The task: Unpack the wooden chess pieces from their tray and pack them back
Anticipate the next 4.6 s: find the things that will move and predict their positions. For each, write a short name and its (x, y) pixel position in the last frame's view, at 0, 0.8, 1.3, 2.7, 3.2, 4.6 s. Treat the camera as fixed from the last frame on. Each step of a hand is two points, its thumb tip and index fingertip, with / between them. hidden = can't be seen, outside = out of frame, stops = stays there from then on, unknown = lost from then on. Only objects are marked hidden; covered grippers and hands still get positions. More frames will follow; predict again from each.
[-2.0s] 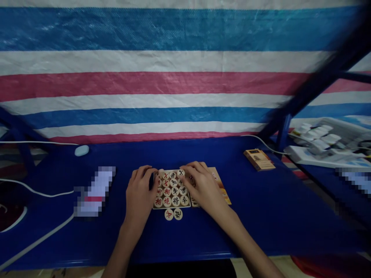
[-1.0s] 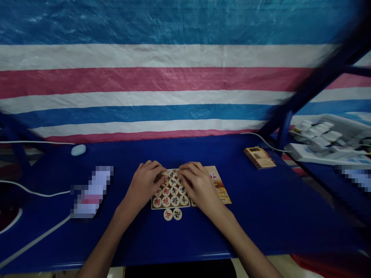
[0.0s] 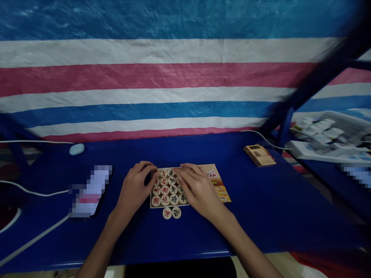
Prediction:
round wooden piece, red soldier character: (167, 212) (167, 212) (170, 217) (168, 227) (168, 229) (166, 211)
round wooden piece, black cannon character: (176, 212) (176, 212) (180, 221) (178, 227) (179, 228) (177, 208)
left hand: (156, 173)/(159, 171) (160, 227)/(164, 220) (165, 226)/(166, 210) (165, 231)/(169, 222) (164, 233)/(169, 227) (163, 217)/(167, 205)
right hand: (183, 179)/(172, 171) (188, 230)/(179, 213) (183, 230)/(178, 223) (181, 235)/(179, 226) (185, 235)/(179, 229) (182, 216)/(176, 201)

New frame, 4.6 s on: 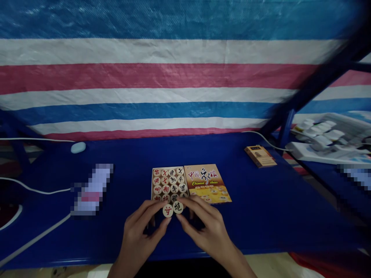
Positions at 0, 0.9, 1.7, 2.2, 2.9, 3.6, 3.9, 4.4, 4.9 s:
yellow Chinese chess box lid: (207, 183) (207, 183) (207, 183) (207, 183) (207, 183) (207, 183) (207, 183) (207, 183) (209, 193)
round wooden piece, red soldier character: (168, 210) (167, 210) (164, 205) (164, 171) stops
round wooden piece, black cannon character: (178, 207) (178, 208) (178, 208) (173, 168) (173, 171) stops
left hand: (164, 216)/(169, 204) (164, 216)/(168, 204) (161, 211)/(163, 199) (163, 173)/(166, 167) (161, 173)/(164, 170) (161, 172)/(164, 170) (158, 171)/(161, 170) (154, 171)/(158, 168) (154, 228)/(159, 233)
right hand: (183, 215)/(178, 200) (182, 217)/(177, 201) (181, 217)/(177, 202) (175, 170)/(174, 164) (175, 174)/(172, 172) (176, 175)/(171, 174) (179, 172)/(173, 171) (185, 171)/(178, 168) (211, 229)/(208, 203)

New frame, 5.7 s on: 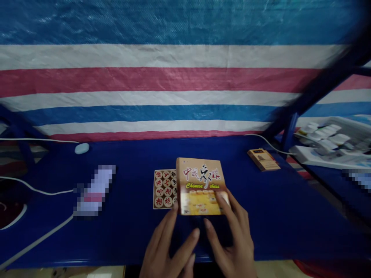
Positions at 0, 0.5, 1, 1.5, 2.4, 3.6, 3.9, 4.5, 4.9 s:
yellow Chinese chess box lid: (202, 186) (171, 187) (171, 186) (171, 187) stops
left hand: (178, 247)/(196, 233) (153, 215)/(157, 199) (153, 199)/(154, 186) (157, 200)/(161, 189) (163, 204)/(166, 184) (164, 211)/(160, 184) (161, 211)/(158, 186) stops
right hand: (210, 221)/(218, 196) (189, 214)/(183, 192) (187, 208)/(180, 189) (191, 205)/(180, 189) (185, 211)/(183, 186) stops

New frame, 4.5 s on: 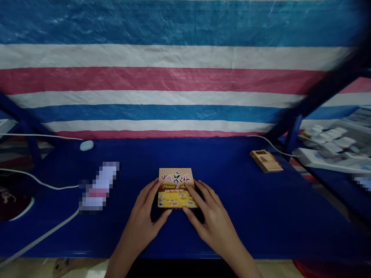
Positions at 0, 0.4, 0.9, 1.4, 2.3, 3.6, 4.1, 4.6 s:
yellow Chinese chess box lid: (176, 187) (176, 187) (178, 185) (210, 184) stops
right hand: (188, 208)/(187, 184) (188, 208)/(188, 184) (190, 206)/(190, 183) (223, 207)/(224, 181) (211, 209)/(207, 189) unknown

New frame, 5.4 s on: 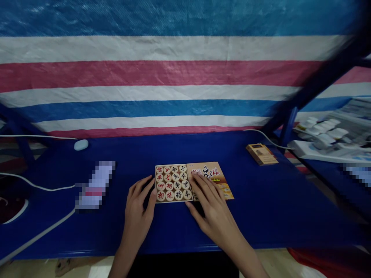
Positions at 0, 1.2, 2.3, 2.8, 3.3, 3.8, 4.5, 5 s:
round wooden piece, red elephant character: (161, 196) (161, 195) (171, 212) stops
round wooden piece, black soldier character: (187, 194) (187, 194) (181, 211) stops
round wooden piece, red cannon character: (170, 195) (170, 195) (170, 195) (170, 195) (170, 196) (164, 198) (161, 211) (161, 210)
round wooden piece, black general character: (179, 195) (179, 195) (179, 195) (179, 195) (179, 195) (182, 198) (189, 209) (189, 209)
left hand: (155, 191)/(157, 178) (161, 201)/(157, 192) (169, 217)/(172, 204) (165, 206)/(167, 195) (168, 200)/(167, 192) (161, 204)/(162, 195) (156, 219)/(161, 210) (152, 217)/(156, 210)
right hand: (191, 201)/(190, 179) (191, 198)/(189, 191) (186, 219)/(180, 211) (187, 208)/(182, 201) (183, 200)/(182, 191) (188, 204)/(186, 194) (198, 218)/(192, 214) (196, 217)/(194, 215)

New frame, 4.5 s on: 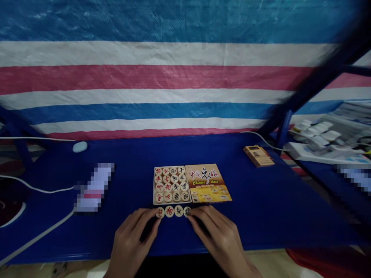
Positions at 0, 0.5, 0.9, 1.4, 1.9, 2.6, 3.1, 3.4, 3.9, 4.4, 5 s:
round wooden piece, red general character: (159, 187) (159, 187) (159, 188) (153, 194) (150, 215) stops
round wooden piece, black character: (184, 185) (184, 185) (185, 186) (191, 191) (196, 212) (197, 211) (197, 211) (197, 211) (197, 211) hidden hidden
round wooden piece, red elephant character: (168, 187) (168, 187) (168, 187) (168, 187) (168, 187) (168, 187) (168, 188) (166, 200) (169, 226) stops
round wooden piece, black soldier character: (176, 186) (176, 186) (176, 186) (176, 186) (176, 186) (176, 186) (176, 188) (180, 199) (179, 225) stops
left hand: (155, 221)/(159, 212) (150, 219)/(155, 212) (159, 191)/(156, 185) (152, 200)/(151, 191) (147, 221)/(147, 209) (151, 215)/(149, 209) (167, 192)/(170, 189) (163, 207)/(167, 198) (163, 233)/(168, 227) (157, 219)/(163, 213) (159, 184)/(161, 180)
right hand: (196, 219)/(190, 216) (194, 218)/(192, 216) (188, 193)/(186, 183) (195, 196)/(194, 188) (203, 220)/(199, 209) (196, 219)/(192, 213) (180, 192)/(177, 190) (187, 208)/(183, 203) (188, 234)/(181, 225) (193, 221)/(186, 214) (185, 184)/(181, 184)

